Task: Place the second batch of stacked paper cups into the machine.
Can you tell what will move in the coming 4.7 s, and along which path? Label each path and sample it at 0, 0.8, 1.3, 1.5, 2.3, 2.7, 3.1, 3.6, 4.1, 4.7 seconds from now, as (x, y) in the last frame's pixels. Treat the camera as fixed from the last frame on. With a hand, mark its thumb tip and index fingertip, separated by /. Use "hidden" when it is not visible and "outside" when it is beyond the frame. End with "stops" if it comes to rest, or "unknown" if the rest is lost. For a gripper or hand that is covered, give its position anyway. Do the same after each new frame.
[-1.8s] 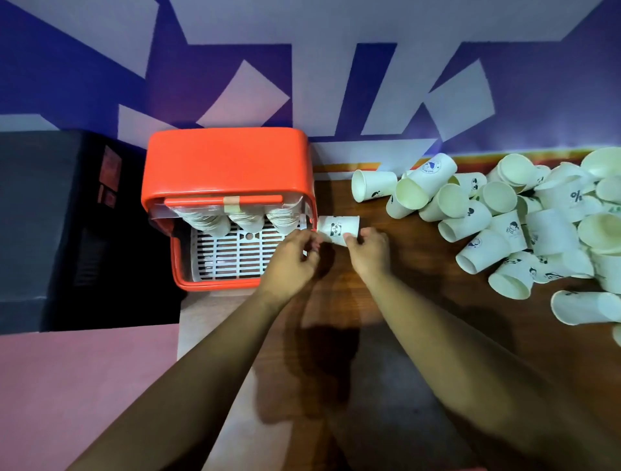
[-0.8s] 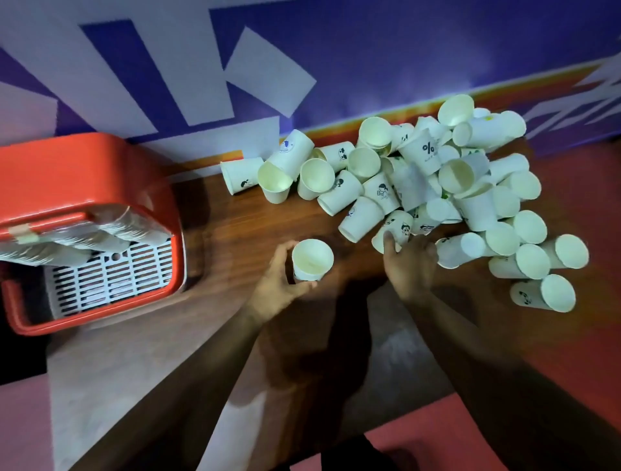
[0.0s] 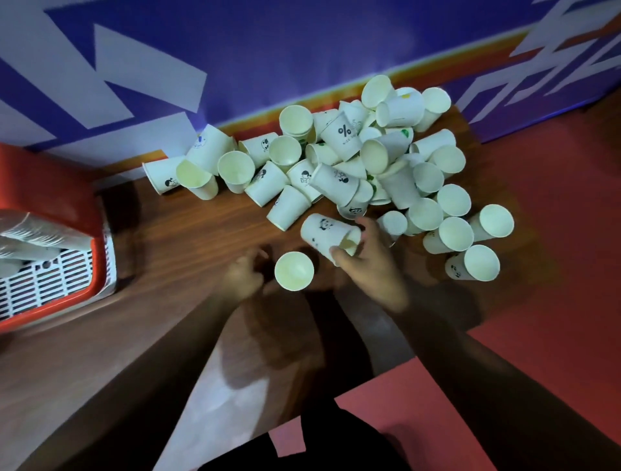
paper cup with percent sign: (391, 226) (391, 226) (377, 232) (368, 236) (295, 241) (270, 264) (311, 253) (308, 277) hidden hidden
paper cup with black print: (330, 236) (307, 272) hidden hidden hidden hidden hidden hidden hidden hidden
white paper cup: (288, 208) (293, 208) (280, 237) (278, 254) (247, 270) (215, 288) (211, 280) (238, 267) (311, 269) (305, 284)
left hand: (258, 276)/(266, 259) (286, 217)/(273, 224) (265, 234)/(261, 227) (259, 241)/(261, 226) (260, 296)/(220, 238) (229, 297)/(205, 244) (226, 286)/(192, 244) (255, 277)/(222, 247) (319, 288)/(300, 240) (297, 280)/(289, 261)
right hand: (329, 248)/(351, 220) (312, 271)/(329, 237) (387, 246)/(393, 229) (382, 247)/(383, 241) (304, 274)/(309, 245) (260, 304)/(284, 230) (289, 275)/(320, 227) (297, 277)/(312, 237) (322, 274)/(322, 252) (349, 274)/(354, 248)

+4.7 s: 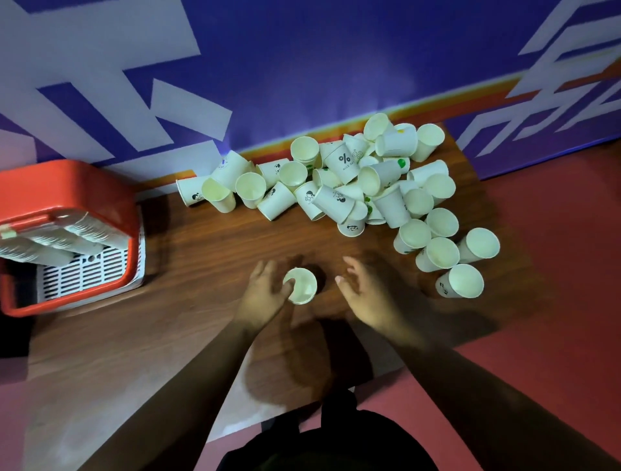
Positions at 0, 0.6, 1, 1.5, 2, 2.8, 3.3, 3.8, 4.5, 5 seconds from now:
paper cup with panda print: (460, 282) (464, 281) (464, 284) (432, 274) (353, 251) (300, 286) (300, 296) hidden hidden hidden
white paper cup: (438, 254) (438, 254) (436, 259) (386, 263) (289, 276) hidden hidden hidden hidden hidden
paper cup with green print: (412, 236) (412, 236) (412, 236) (412, 236) (412, 236) (412, 236) (412, 236) (412, 236) (411, 254) (404, 261)
left hand: (292, 281)/(287, 265) (433, 279)/(430, 247) (430, 280)/(429, 266) (378, 264)/(376, 263) (302, 287)/(285, 267) (287, 295)/(285, 266) (296, 281)/(294, 268) (402, 255)/(393, 233) (424, 267)/(409, 241) (418, 269)/(403, 245)
right hand: (337, 279)/(345, 257) (451, 290)/(485, 274) (455, 299)/(474, 274) (428, 290)/(439, 264) (349, 268)/(359, 236) (300, 307)/(305, 265) (345, 291)/(354, 260) (429, 256)/(430, 247) (447, 266)/(443, 257) (468, 257)/(488, 234)

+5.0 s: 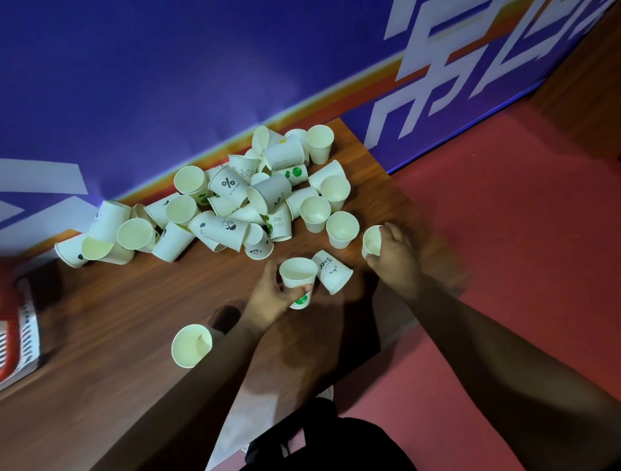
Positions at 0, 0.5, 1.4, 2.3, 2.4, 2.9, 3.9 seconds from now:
paper cup with green print: (299, 281) (220, 287) (197, 359) hidden hidden hidden hidden
white paper cup: (375, 243) (327, 256) (197, 342) (194, 362) hidden hidden hidden
paper cup with black print: (332, 272) (332, 272) (332, 272) (332, 272) (324, 276) (326, 285) (211, 296)
white paper cup: (342, 229) (342, 229) (342, 229) (342, 229) (342, 229) (341, 231) (292, 276)
left hand: (310, 287)/(293, 265) (231, 295)/(213, 270) (202, 378)/(188, 323) (179, 344)/(179, 328) (197, 329)/(196, 310) (306, 301)/(316, 268) (197, 320)/(179, 273)
right hand: (367, 258)/(383, 229) (317, 271)/(341, 233) (189, 360)/(204, 297) (253, 325)/(272, 299) (292, 307)/(308, 291) (345, 258)/(348, 235) (283, 291)/(287, 290)

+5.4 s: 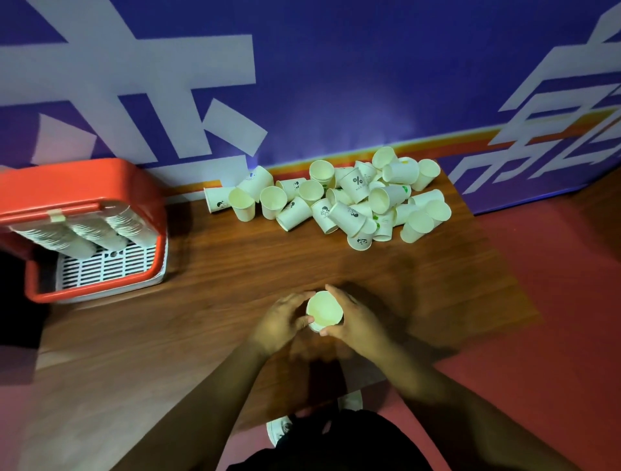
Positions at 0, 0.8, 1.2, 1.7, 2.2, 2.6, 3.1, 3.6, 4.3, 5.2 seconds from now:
paper cup with black print: (347, 218) (353, 219) (351, 228) (337, 231) (282, 247) (284, 275) (326, 301) (327, 313) hidden hidden
white paper cup: (417, 225) (417, 225) (418, 225) (425, 232) (341, 279) (324, 313) hidden hidden hidden hidden
paper cup with panda print: (362, 235) (362, 235) (362, 235) (362, 235) (362, 235) (362, 235) (362, 235) (362, 235) (366, 242) (376, 232)
left hand: (312, 321)/(313, 296) (357, 237)/(356, 212) (351, 228)/(359, 207) (345, 243)/(338, 216) (291, 240)/(274, 230) (293, 280)/(266, 255) (335, 317)/(315, 279) (318, 336)/(312, 294) (373, 219)/(355, 224) (395, 207)/(373, 213)
right hand: (320, 332)/(329, 283) (432, 238)/(435, 224) (429, 238)/(428, 233) (427, 240)/(432, 237) (344, 288)/(342, 247) (323, 337)/(316, 287) (333, 303)/(332, 279) (339, 313)/(334, 293) (386, 223)/(380, 231) (416, 213)/(418, 212)

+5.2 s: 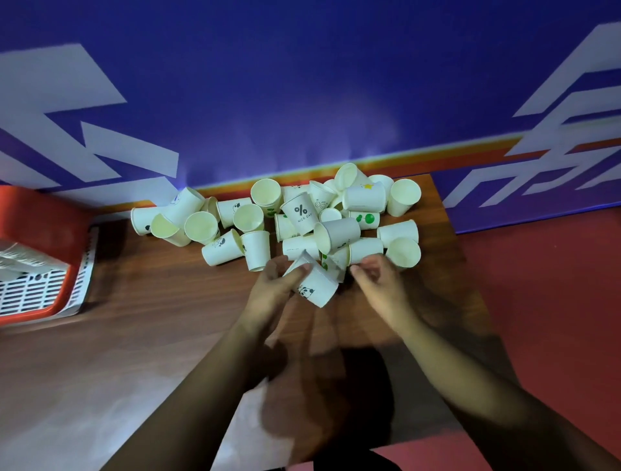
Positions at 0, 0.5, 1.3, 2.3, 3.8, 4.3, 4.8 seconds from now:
paper cup with panda print: (231, 386) (231, 386) (231, 386) (249, 399) (261, 374) (279, 379) (278, 380)
paper cup with panda print: (312, 280) (291, 290) (208, 379) hidden hidden hidden hidden
white paper cup: (403, 253) (401, 269) (262, 350) (255, 364) hidden hidden hidden
paper cup with green print: (336, 265) (336, 265) (336, 265) (336, 265) (328, 305) (309, 308) (291, 315)
left hand: (312, 266)/(299, 262) (297, 290)/(285, 274) (204, 424)/(194, 379) (252, 407)/(241, 363) (280, 350)/(266, 324) (299, 357)/(291, 331) (295, 352)/(281, 325)
right hand: (352, 268)/(359, 264) (400, 279)/(402, 274) (251, 361)/(265, 341) (235, 383)/(250, 336) (327, 305)/(326, 307) (313, 310)/(309, 296) (336, 266)/(351, 279)

